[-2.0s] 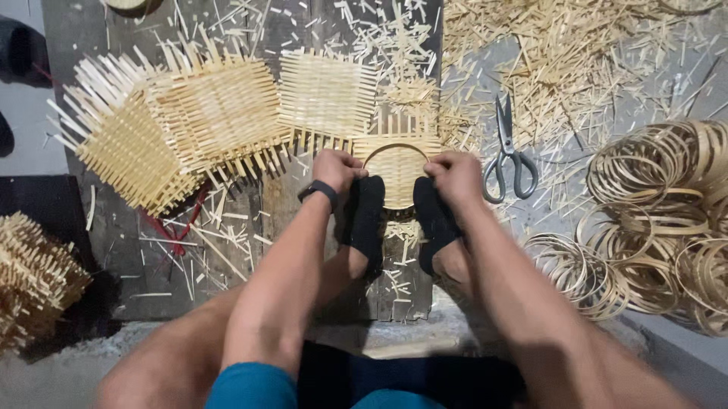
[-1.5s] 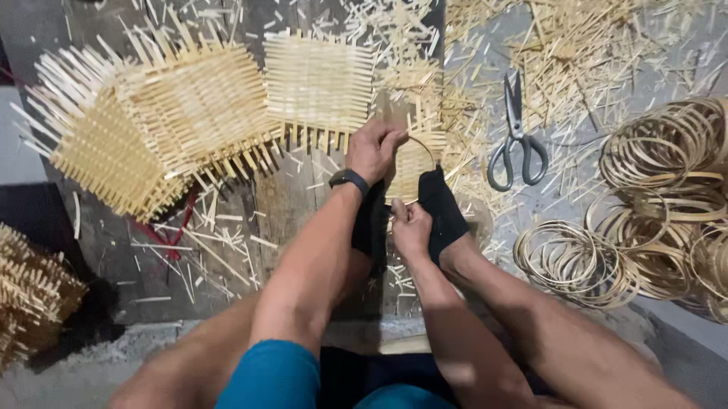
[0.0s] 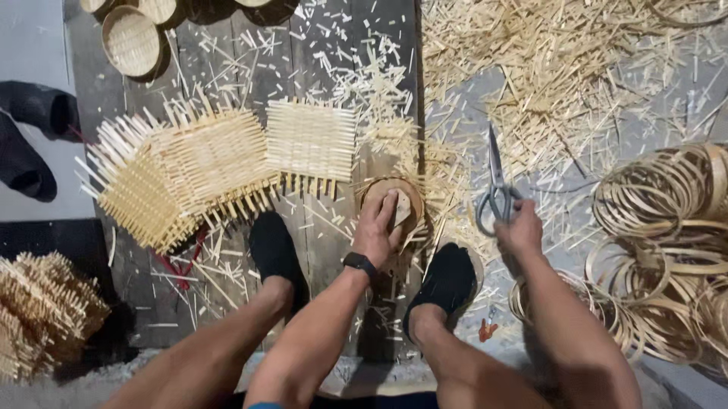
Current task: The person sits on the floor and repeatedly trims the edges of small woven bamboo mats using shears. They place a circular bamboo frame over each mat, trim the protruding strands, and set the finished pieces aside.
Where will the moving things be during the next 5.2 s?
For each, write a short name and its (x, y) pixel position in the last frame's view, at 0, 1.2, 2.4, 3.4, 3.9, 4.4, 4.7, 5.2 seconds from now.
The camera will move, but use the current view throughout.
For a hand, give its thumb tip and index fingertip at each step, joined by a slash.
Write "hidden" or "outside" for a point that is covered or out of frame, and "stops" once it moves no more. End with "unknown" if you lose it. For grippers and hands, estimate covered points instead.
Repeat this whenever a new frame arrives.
gray-handled metal shears: (498, 185) (475, 205) (457, 201) (453, 200) (447, 200) (450, 199) (505, 182) (508, 182)
woven bamboo mat: (392, 208) (400, 204) (395, 207) (392, 207) (395, 206) (398, 207) (398, 209) (407, 229)
thin bamboo ring: (391, 207) (401, 202) (395, 206) (392, 205) (395, 205) (398, 205) (398, 208) (408, 227)
round wooden mold with block handle: (394, 204) (396, 195) (390, 197) (388, 194) (396, 193) (401, 193) (409, 205) (409, 205)
left hand: (401, 227)/(396, 188) (398, 232)/(411, 195) (402, 231)/(401, 199) (409, 231)/(408, 198) (404, 236)/(415, 212) (402, 237)/(415, 222) (390, 188)/(386, 177) (403, 201)/(401, 195)
right hand: (494, 224)/(516, 208) (484, 217)/(496, 206) (475, 215)/(487, 206) (465, 218)/(482, 201) (469, 216)/(480, 198) (467, 216)/(483, 210) (498, 212)/(520, 191) (427, 221)/(431, 224)

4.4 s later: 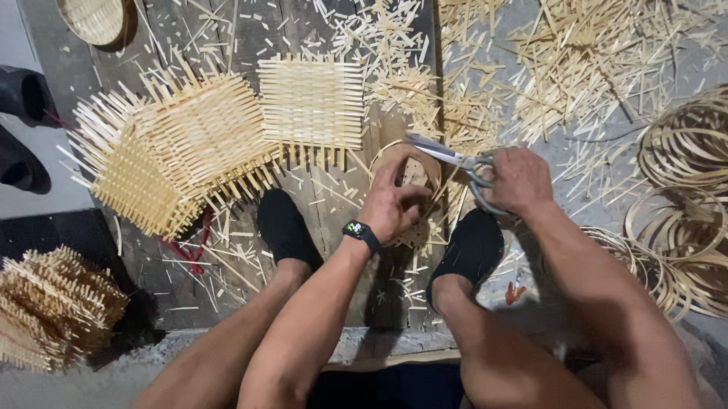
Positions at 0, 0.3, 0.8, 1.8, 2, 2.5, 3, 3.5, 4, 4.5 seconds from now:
gray-handled metal shears: (464, 162) (527, 140) (536, 137) stops
woven bamboo mat: (406, 177) (407, 179) (418, 198) (407, 190) (405, 183) (430, 200) (411, 185) hidden hidden hidden
thin bamboo ring: (406, 175) (407, 178) (418, 197) (407, 189) (405, 182) (429, 197) (411, 182) hidden hidden hidden
round wooden mold with block handle: (411, 176) (420, 191) (420, 191) (401, 196) (400, 192) (411, 234) (410, 241) (409, 248) (371, 229) (383, 226)
woven bamboo mat: (312, 106) (312, 106) (312, 106) (312, 106) (312, 106) (312, 106) (312, 106) (312, 106) (317, 111) (351, 125)
left hand: (412, 210)/(427, 193) (397, 157)/(391, 144) (412, 168)/(410, 162) (385, 209)/(394, 201) (384, 204)/(390, 198) (401, 188)/(396, 175) (387, 168)/(392, 164) (366, 140)/(376, 155) (319, 138)/(282, 120) (292, 120)/(283, 122)
right hand: (483, 181)/(501, 173) (518, 174)/(545, 149) (439, 190)/(443, 193) (433, 208)/(434, 212) (427, 202)/(430, 206) (438, 204)/(460, 167) (435, 218)/(447, 172) (473, 206)/(454, 180) (426, 203)/(429, 204) (429, 207)/(428, 208)

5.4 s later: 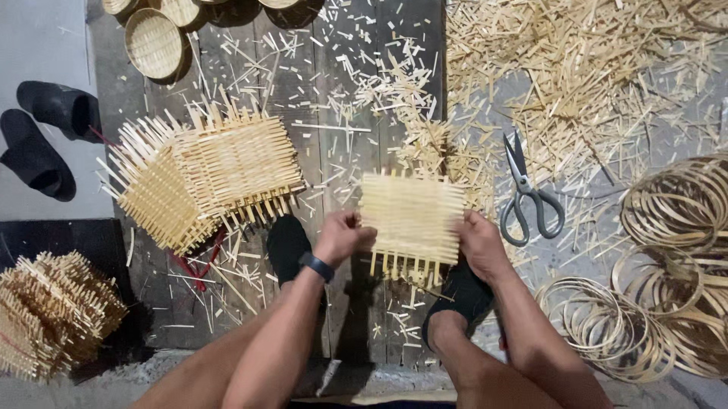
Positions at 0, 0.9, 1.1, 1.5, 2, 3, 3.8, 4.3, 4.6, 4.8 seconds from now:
thin bamboo ring: hidden hidden (671, 271) (551, 208) (469, 346) (408, 251) (408, 228) (407, 217) (406, 214) (404, 222)
left hand: (374, 225)/(370, 219) (347, 211)/(337, 197) (337, 203)/(330, 192) (483, 275)/(487, 245) (428, 254)/(453, 255) (358, 199)/(375, 211) (373, 213)/(370, 209) stops
right hand: (454, 221)/(446, 214) (597, 283)/(608, 272) (670, 260)/(669, 263) (596, 221)/(600, 217) (453, 305)/(452, 291) (464, 222)/(442, 234) (440, 218)/(445, 213) (436, 213)/(444, 207) (436, 212)/(443, 208) (432, 217)/(440, 212)

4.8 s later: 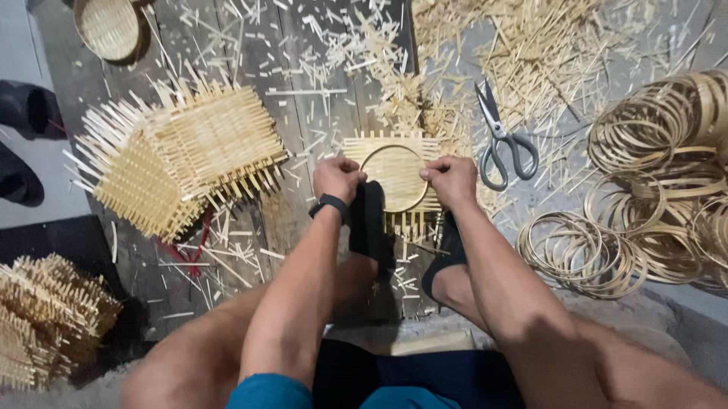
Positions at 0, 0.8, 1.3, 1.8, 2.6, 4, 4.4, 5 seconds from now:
gray-handled metal shears: (498, 133) (498, 133) (498, 133) (498, 133) (498, 133) (494, 144) (484, 190) (450, 165)
round wooden mold with block handle: hidden hidden hidden hidden hidden (386, 187) (388, 165) (392, 164)
woven bamboo mat: (394, 176) (394, 176) (404, 174) (402, 166) (393, 172) (389, 191) (390, 168) (388, 163)
thin bamboo ring: (394, 178) (397, 171) (402, 178) (400, 171) (391, 176) (384, 191) (384, 168) (387, 165)
left hand: (361, 173)/(356, 169) (372, 144)/(371, 140) (392, 141)/(391, 140) (389, 135)/(387, 139) (378, 144)/(361, 140) (396, 208)/(386, 171) (395, 182)/(395, 146) (399, 186)/(387, 152)
right hand: (421, 170)/(428, 164) (408, 181)/(410, 194) (392, 203)/(391, 216) (403, 196)/(399, 202) (384, 132)/(389, 139) (502, 188)/(520, 165) (477, 206)/(488, 212) (463, 179)/(473, 164)

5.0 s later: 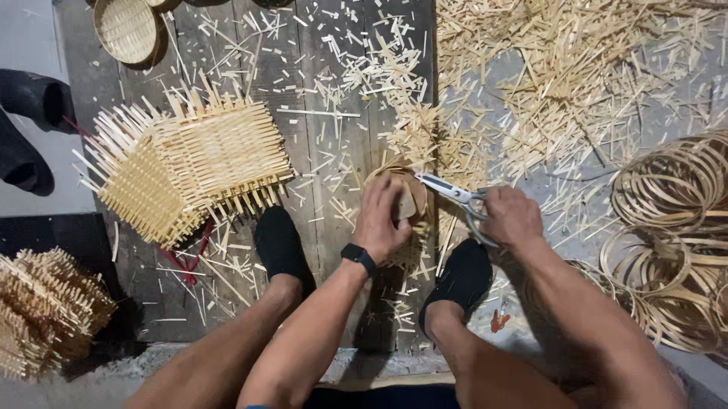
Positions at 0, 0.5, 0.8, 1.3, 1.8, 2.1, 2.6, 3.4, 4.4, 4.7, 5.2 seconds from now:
gray-handled metal shears: (464, 199) (464, 195) (464, 194) (454, 192) (455, 195) (464, 196) (462, 197) (452, 194) (514, 166) (530, 171) (530, 171)
round wooden mold with block handle: (402, 198) (405, 199) (410, 200) (407, 207) (408, 209) (405, 205) (409, 204) (405, 201) (403, 202) (422, 218) (422, 218)
woven bamboo mat: (397, 199) (401, 200) (405, 202) (403, 208) (404, 208) (404, 203) (404, 205) (400, 203) (403, 202) (422, 212) (420, 224)
thin bamboo ring: (396, 198) (401, 199) (405, 201) (403, 207) (404, 207) (404, 202) (404, 204) (400, 202) (403, 201) (422, 211) (420, 223)
left hand: (407, 220)/(397, 185) (413, 217)/(395, 184) (408, 224)/(411, 191) (394, 229)/(416, 205) (412, 236)/(413, 198) (412, 228)/(396, 187) (407, 227)/(408, 186) (417, 227)/(420, 204) (413, 220)/(406, 197) (400, 190)/(393, 176) (404, 199)/(399, 195)
right hand: (476, 214)/(489, 199) (473, 211)/(484, 194) (477, 208)/(489, 198) (474, 210)/(490, 192) (469, 215)/(489, 195) (478, 208)/(490, 195) (489, 206)/(497, 197) (472, 217)/(491, 198) (507, 190)/(537, 180) (459, 212)/(466, 196) (440, 202)/(443, 200)

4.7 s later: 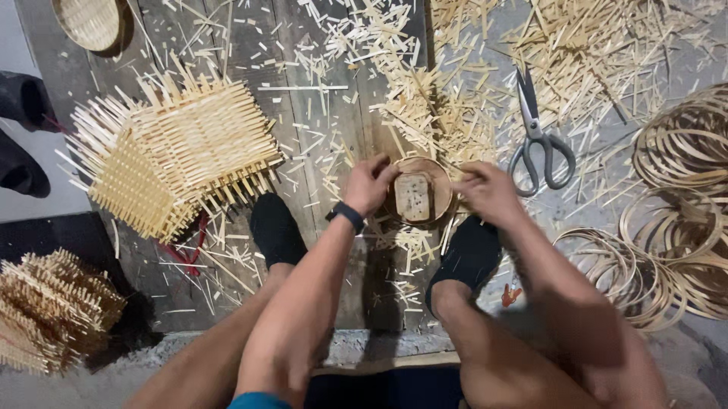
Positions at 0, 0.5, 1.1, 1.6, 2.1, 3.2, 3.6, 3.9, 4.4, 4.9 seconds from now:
woven bamboo mat: (208, 136) (208, 136) (208, 136) (208, 136) (208, 136) (208, 136) (208, 136) (218, 146) (388, 167) (408, 185)
left hand: (395, 169)/(388, 154) (402, 177)/(396, 174) (393, 213)/(400, 211) (387, 209)/(388, 203) (412, 186)/(407, 185) (391, 182)/(394, 178) (271, 169)/(262, 160) (200, 169)/(187, 174) (329, 184)/(320, 166) (370, 192)/(366, 180)
right hand: (460, 189)/(467, 171) (440, 179)/(444, 176) (441, 208)/(440, 213) (443, 211)/(445, 203) (421, 217)/(422, 219) (446, 209)/(425, 194) (426, 210)/(426, 210) (435, 214)/(432, 221) (469, 186)/(447, 182) (438, 189)/(448, 176)

